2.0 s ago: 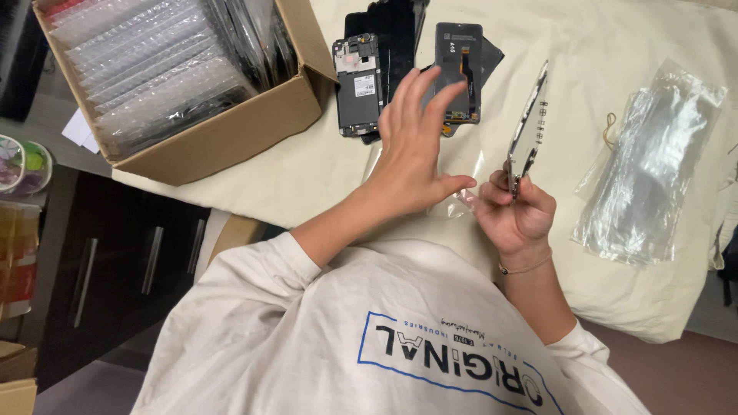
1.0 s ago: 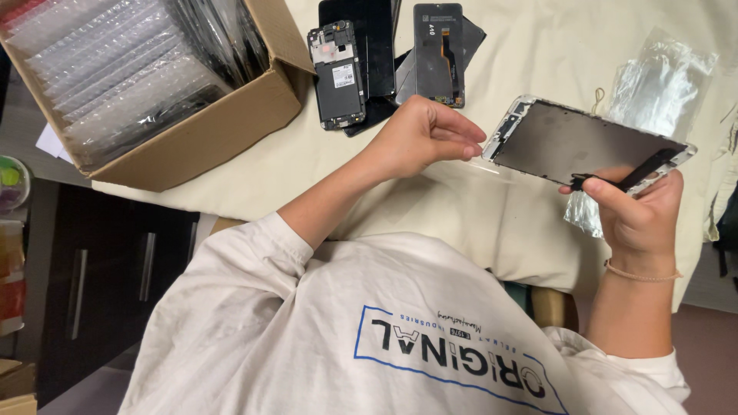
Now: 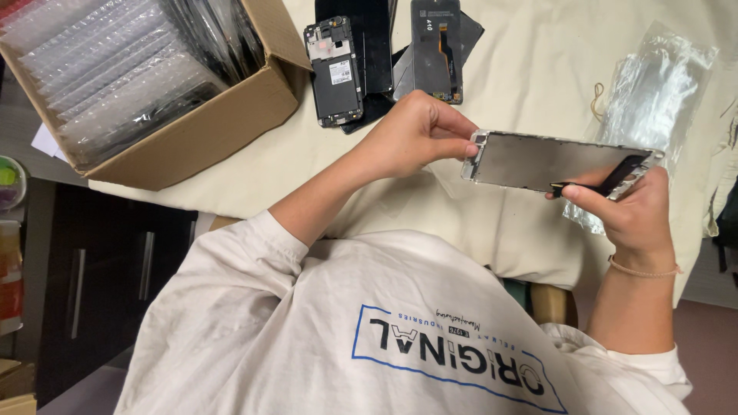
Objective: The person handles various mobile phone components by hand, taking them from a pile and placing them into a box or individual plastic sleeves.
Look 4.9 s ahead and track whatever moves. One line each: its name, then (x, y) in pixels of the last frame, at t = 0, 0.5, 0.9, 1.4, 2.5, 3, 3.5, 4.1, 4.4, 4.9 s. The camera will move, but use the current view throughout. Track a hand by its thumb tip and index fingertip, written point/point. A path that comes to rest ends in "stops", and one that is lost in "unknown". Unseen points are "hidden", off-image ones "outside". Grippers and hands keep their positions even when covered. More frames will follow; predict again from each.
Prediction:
white-framed phone screen: (562, 165) (519, 166) (511, 163) (497, 161) (498, 158) (471, 170) (461, 155) (453, 158) (453, 159) (451, 166)
left hand: (477, 154)/(480, 147) (490, 159)/(470, 164) (483, 150)/(486, 143) (477, 178)/(492, 168) (465, 181)/(473, 172) (483, 161)/(501, 139) (470, 149)/(493, 121) (462, 161)/(486, 120) (463, 155)/(478, 116) (449, 151)/(451, 97)
right hand: (562, 187)/(569, 188) (530, 183)/(538, 183) (527, 178)/(543, 170) (508, 177)/(527, 157) (513, 171)/(530, 155) (513, 161)/(534, 135) (501, 149)/(515, 133) (461, 153)/(471, 148) (472, 153)/(476, 151) (456, 152)/(459, 147)

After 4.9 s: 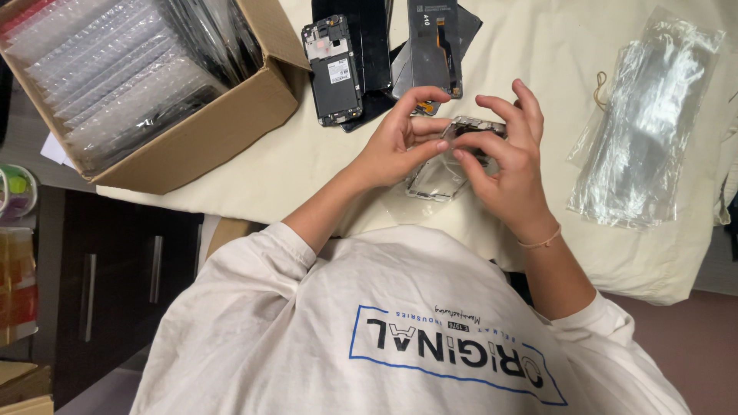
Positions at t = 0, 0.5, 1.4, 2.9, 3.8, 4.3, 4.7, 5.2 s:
white-framed phone screen: (450, 161) (449, 164) (497, 148) (489, 143) (379, 25) outside outside (234, 10)
clear plastic sleeve: (438, 173) (443, 170) (502, 140) (489, 143) (374, 22) outside outside (234, 10)
left hand: (448, 147)/(448, 93) (436, 132)/(435, 128) (457, 162)/(457, 109) (482, 144)/(490, 136) (239, 22)/outside (210, 36)/(194, 28) (216, 44)/(203, 16) outside
right hand: (454, 147)/(457, 143) (466, 148)/(472, 143) (558, 123)/(574, 125) (487, 159)/(498, 128) outside outside unknown

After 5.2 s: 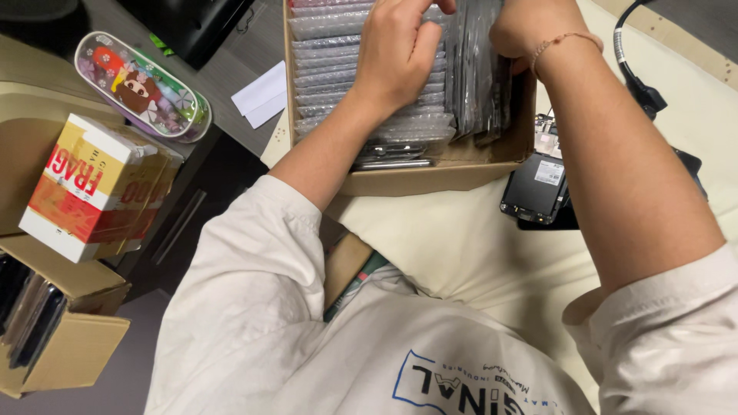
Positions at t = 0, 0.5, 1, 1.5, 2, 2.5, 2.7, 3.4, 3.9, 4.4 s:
black phone screen marked A10: (654, 199) (654, 199) (654, 199) (654, 199) (654, 199) (654, 199) (654, 199) (654, 199) (653, 202) outside
clear plastic sleeve: hidden hidden hidden hidden outside (709, 349) (666, 327) (531, 287) (538, 298) (541, 305)
left hand: (427, 27)/(448, 14) (491, 111)/(503, 21) (491, 140)/(526, 29) (573, 203)/(600, 167) (673, 328)/(699, 312) (710, 307)/(700, 301) (638, 264)/(630, 251) (636, 334)/(640, 275) (622, 295)/(622, 297) (636, 296)/(630, 298)

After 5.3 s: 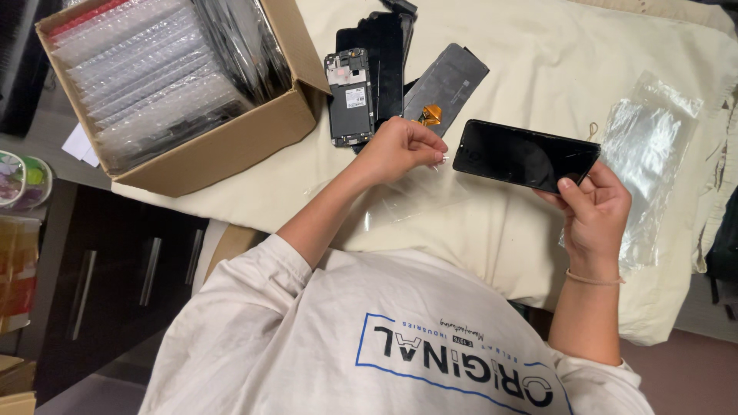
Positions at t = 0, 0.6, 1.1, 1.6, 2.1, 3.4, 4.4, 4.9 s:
black phone screen marked A10: (526, 157) (514, 170) (493, 162) (503, 161) (511, 163) (486, 143) (486, 146) (481, 152)
clear plastic sleeve: (386, 198) (398, 189) (385, 167) (402, 141) (408, 139) (472, 149) (496, 127) (513, 105)
left hand: (441, 158)/(445, 155) (447, 159)/(450, 151) (465, 175)/(473, 172) (473, 201)/(475, 177) (461, 148)/(460, 150) (474, 142)/(486, 125) (473, 141)/(479, 117) (475, 118)/(476, 79)
right hand: (561, 180)/(568, 158) (549, 182)/(555, 172) (593, 157)/(538, 151) (538, 151)/(559, 138) (546, 150)/(573, 143) (506, 146)/(518, 129) (561, 111)/(562, 107) (533, 134)/(526, 138)

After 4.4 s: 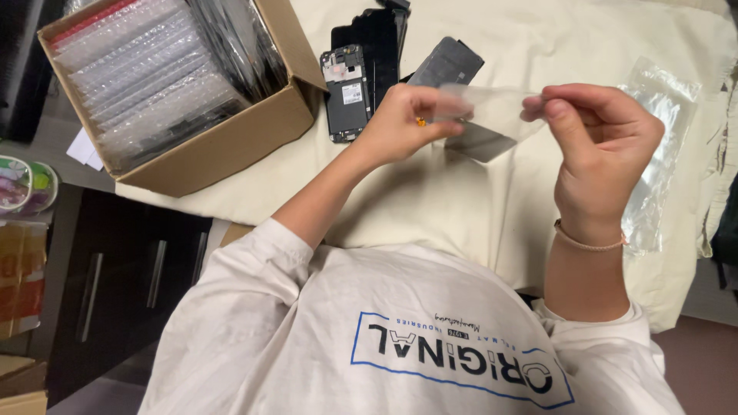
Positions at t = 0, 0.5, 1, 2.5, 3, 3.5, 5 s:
clear plastic sleeve: (487, 119) (504, 98) (476, 149) hidden hidden hidden hidden
left hand: (465, 134)/(471, 111) (466, 111)/(465, 73) (466, 146)/(464, 148) (251, 71)/(238, 47) (251, 71)/(240, 47) (250, 71)/(238, 50) (474, 183)/(481, 161)
right hand: (549, 100)/(550, 96) (525, 126)/(519, 130) (478, 156)/(478, 131) unknown

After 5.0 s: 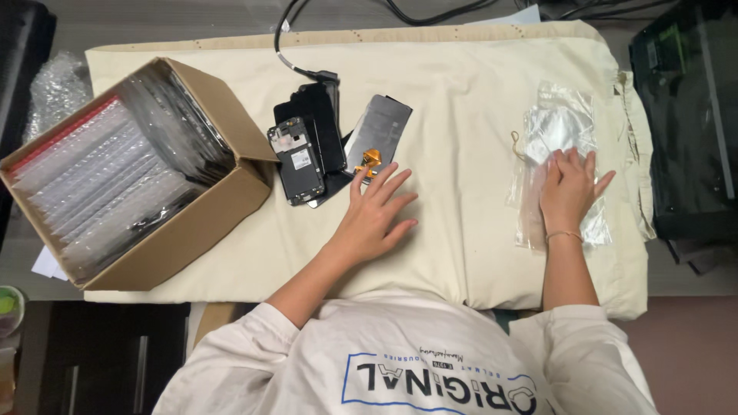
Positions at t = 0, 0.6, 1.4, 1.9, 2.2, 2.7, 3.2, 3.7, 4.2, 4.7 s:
grey phone screen with orange flex cable: (377, 136) (377, 136) (376, 138) (379, 133) (409, 149) (469, 154) (478, 162) (485, 157) (497, 154) (498, 161)
clear plastic sleeve: (559, 173) (452, 187) (318, 252) (318, 252) (318, 252) (322, 251) (347, 237) (356, 228) (363, 228) (365, 229)
left hand: (413, 220)/(414, 199) (400, 166)/(406, 160) (277, 245)/(238, 220) (346, 167)/(364, 168) (383, 161)/(381, 161) (378, 239)/(369, 217) (387, 177)/(399, 177) (391, 170)/(397, 170) (408, 171)/(413, 173) (413, 187)/(414, 175)
right hand: (554, 161)/(551, 156) (470, 183)/(448, 188) (366, 193)/(373, 153) (413, 145)/(399, 137) (452, 181)/(461, 153) (499, 183)/(503, 166) (515, 172)/(518, 161) (520, 165)/(525, 156) (534, 161)/(540, 151) (537, 160)/(542, 148)

